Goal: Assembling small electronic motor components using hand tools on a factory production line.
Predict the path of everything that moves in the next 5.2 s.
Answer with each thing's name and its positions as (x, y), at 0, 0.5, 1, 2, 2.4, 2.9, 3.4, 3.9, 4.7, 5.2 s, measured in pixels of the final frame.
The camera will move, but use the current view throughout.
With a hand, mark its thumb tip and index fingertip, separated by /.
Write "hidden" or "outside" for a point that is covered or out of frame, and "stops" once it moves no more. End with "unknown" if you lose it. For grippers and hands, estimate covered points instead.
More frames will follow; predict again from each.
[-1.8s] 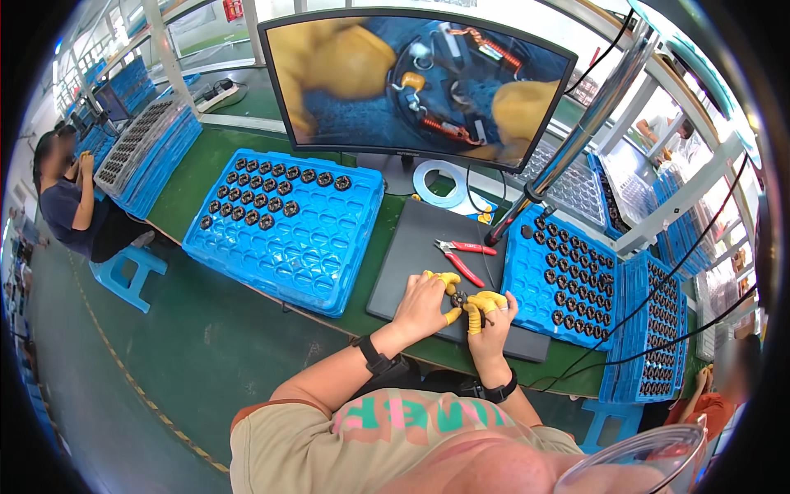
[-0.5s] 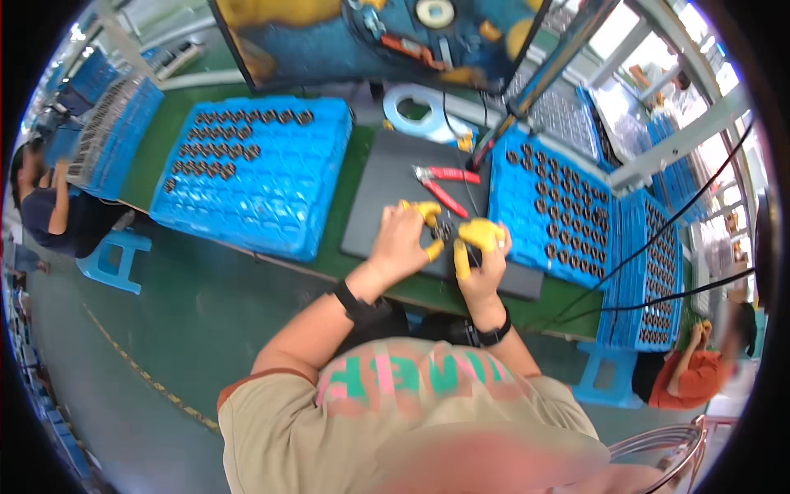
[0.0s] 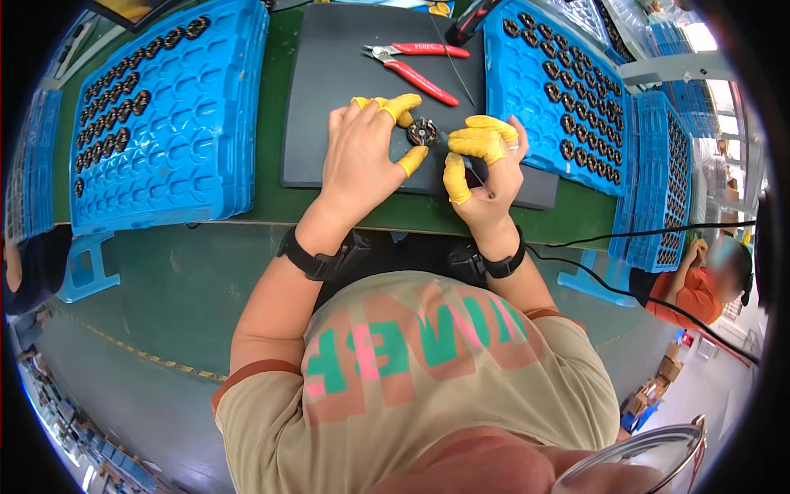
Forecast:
round black motor end cap: hidden hidden hidden hidden hidden hidden hidden (84, 339) (90, 288) (90, 312)
probe tool with dark grip: (465, 165) (454, 160) (467, 140) (475, 101) hidden hidden hidden hidden hidden hidden
thin metal rod: (454, 65) (454, 65) (454, 65) (483, 58) (425, 64) hidden hidden hidden hidden hidden
right hand: (452, 156)/(456, 146) (440, 157)/(441, 144) (446, 137)/(457, 129) (471, 100)/(473, 84) (470, 141)/(465, 110) (535, 93)/(536, 77) (528, 95)/(535, 81) (509, 112)/(511, 96) (489, 122)/(486, 106) (487, 131)/(485, 113)

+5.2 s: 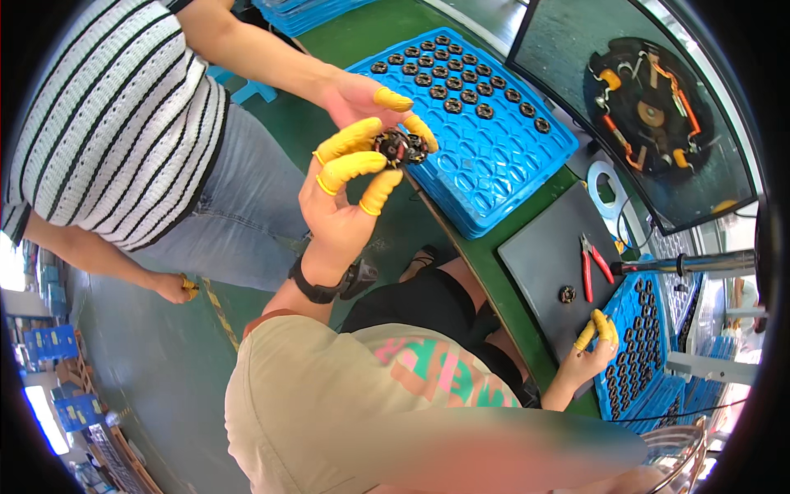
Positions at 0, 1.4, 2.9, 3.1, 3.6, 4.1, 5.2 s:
round black motor end cap: (391, 147) (602, 267) (596, 255) (594, 251) (600, 256) stops
probe tool with dark grip: hidden (609, 301) (609, 281) stops
left hand: (398, 177)/(378, 158) (601, 260)/(604, 258) (597, 261)/(603, 253) (595, 259)/(601, 250) (597, 259)/(604, 246) (596, 262)/(602, 250) (596, 261)/(603, 252)
right hand: (592, 324)/(600, 315) (605, 273)/(612, 268) (592, 268)/(607, 261) (590, 267)/(605, 260) (600, 270)/(613, 260) (598, 270)/(613, 260) (596, 272)/(608, 264)

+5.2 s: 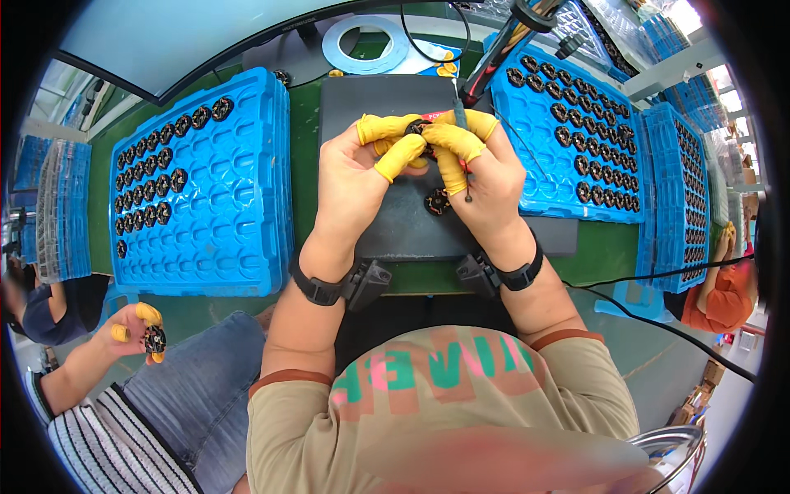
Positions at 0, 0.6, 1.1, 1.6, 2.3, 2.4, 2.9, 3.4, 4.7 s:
round black motor end cap: (418, 133) (418, 146) (421, 149) (420, 148) (426, 141) (426, 141) (421, 143) (435, 135) (427, 130)
probe tool with dark grip: (463, 142) (462, 136) (463, 134) (462, 136) (464, 137) (464, 137) (462, 134) hidden (474, 119)
left hand: (419, 144)/(416, 121) (418, 146)/(416, 125) (419, 148)/(417, 131) (400, 172)/(409, 155) (409, 206)/(405, 192) (410, 203)/(410, 187) (415, 148)/(416, 123) (429, 141)/(429, 115) (427, 137)/(429, 113)
right hand: (436, 150)/(434, 132) (431, 148)/(435, 126) (431, 146)/(433, 126) (432, 148)/(432, 124) (434, 144)/(439, 126) (434, 144)/(439, 126) (431, 143)/(435, 124) (442, 140)/(446, 123) (442, 138)/(449, 123)

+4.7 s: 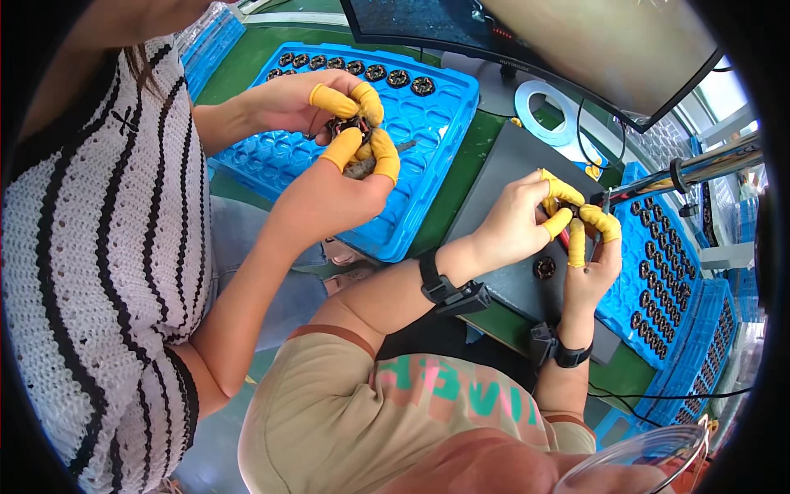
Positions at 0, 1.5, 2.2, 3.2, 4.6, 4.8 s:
round black motor end cap: (569, 211) (569, 212) (571, 212) (563, 202) (556, 207) (552, 196)
probe tool with dark grip: (604, 222) (603, 220) (601, 221) (611, 245) (600, 261) (654, 263)
right hand: (575, 222)/(586, 216) (571, 223)/(583, 216) (574, 224)/(586, 213) (601, 234)/(604, 215) (588, 239)/(574, 224) (648, 233)/(648, 226)

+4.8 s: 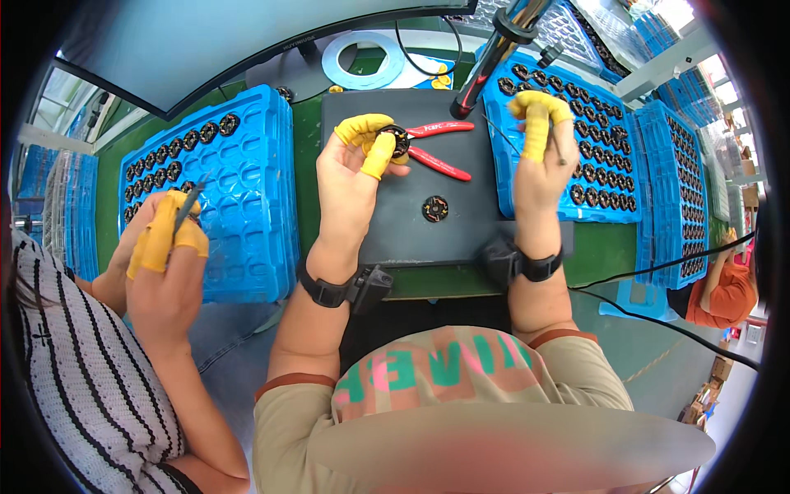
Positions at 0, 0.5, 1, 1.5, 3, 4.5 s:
probe tool with dark grip: (552, 133) (528, 144) (503, 155) (477, 168) (500, 149) (456, 178)
thin metal rod: (504, 137) (504, 137) (502, 136) (464, 142) (474, 120) (473, 181)
right hand: (525, 108)/(520, 101) (517, 154)/(522, 143) (524, 155)/(526, 141) (442, 167)/(444, 149) (476, 151)/(476, 134) (445, 187)/(429, 170)

